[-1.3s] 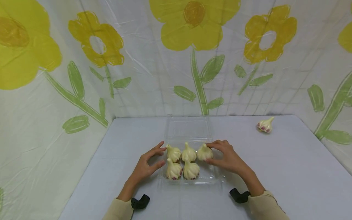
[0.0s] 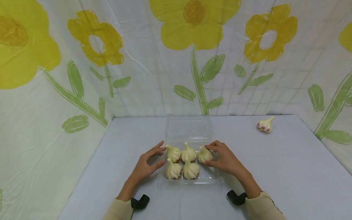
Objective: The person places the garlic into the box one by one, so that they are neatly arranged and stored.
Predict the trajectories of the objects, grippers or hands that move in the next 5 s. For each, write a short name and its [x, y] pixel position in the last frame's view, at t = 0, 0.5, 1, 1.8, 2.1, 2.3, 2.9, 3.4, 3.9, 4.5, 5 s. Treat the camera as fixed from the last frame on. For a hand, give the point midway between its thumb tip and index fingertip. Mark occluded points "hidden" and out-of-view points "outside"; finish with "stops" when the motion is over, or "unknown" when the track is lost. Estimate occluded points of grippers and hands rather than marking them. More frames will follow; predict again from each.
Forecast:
white garlic bulb: [265, 125] [265, 125] [265, 125] [265, 125] [265, 125] [265, 125] [265, 125] [265, 125] [265, 124] [264, 125] [261, 131]
right hand: [202, 156] [202, 156] [205, 150] [236, 135] [245, 135] [252, 135] [264, 132] [269, 127] [266, 124] [264, 127] [262, 131]

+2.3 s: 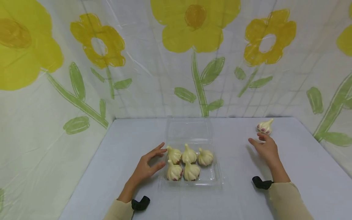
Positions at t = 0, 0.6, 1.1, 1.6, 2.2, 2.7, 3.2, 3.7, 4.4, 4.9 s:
white garlic bulb: [265, 127] [265, 127] [265, 127] [265, 126] [264, 127] [261, 133] stops
right hand: [252, 136] [263, 134] [269, 129] [265, 126] [264, 128] [261, 132] stops

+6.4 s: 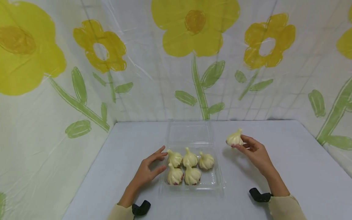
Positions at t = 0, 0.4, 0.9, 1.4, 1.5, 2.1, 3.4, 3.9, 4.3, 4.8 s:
white garlic bulb: [234, 139] [229, 141] [220, 147] [213, 156] [212, 158] [210, 170] [208, 174] stops
right hand: [236, 141] [231, 143] [221, 149] [215, 157] [214, 159] [210, 169] [208, 171] [212, 161] [217, 150] [218, 146]

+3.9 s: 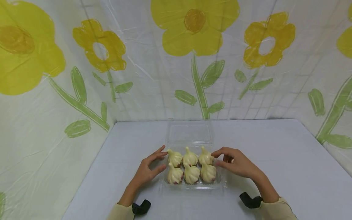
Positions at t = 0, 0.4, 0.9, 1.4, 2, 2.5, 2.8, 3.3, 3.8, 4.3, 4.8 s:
right hand: [212, 160] [217, 149] [217, 146] [211, 134] [208, 131] [209, 129] [209, 129] [210, 128] [211, 129] [213, 135] [216, 143]

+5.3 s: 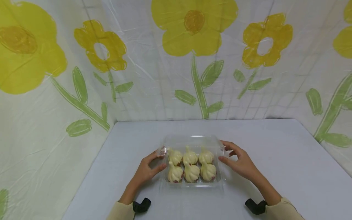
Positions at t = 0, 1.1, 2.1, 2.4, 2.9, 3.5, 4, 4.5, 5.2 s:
white garlic bulb: [206, 157] [206, 157] [204, 150] [202, 146] [201, 142] [201, 141] [200, 138] stops
white garlic bulb: [208, 172] [208, 172] [206, 164] [205, 160] [203, 154] [203, 154] [202, 150] stops
clear plastic clamshell box: [192, 162] [192, 163] [190, 157] [189, 152] [188, 148] [188, 146] [187, 143] stops
left hand: [163, 158] [161, 153] [163, 156] [162, 153] [161, 151] [161, 150] [159, 149] [158, 150] [159, 155]
right hand: [217, 150] [218, 151] [211, 155] [209, 152] [208, 148] [211, 147] [211, 149] [212, 150] [212, 154]

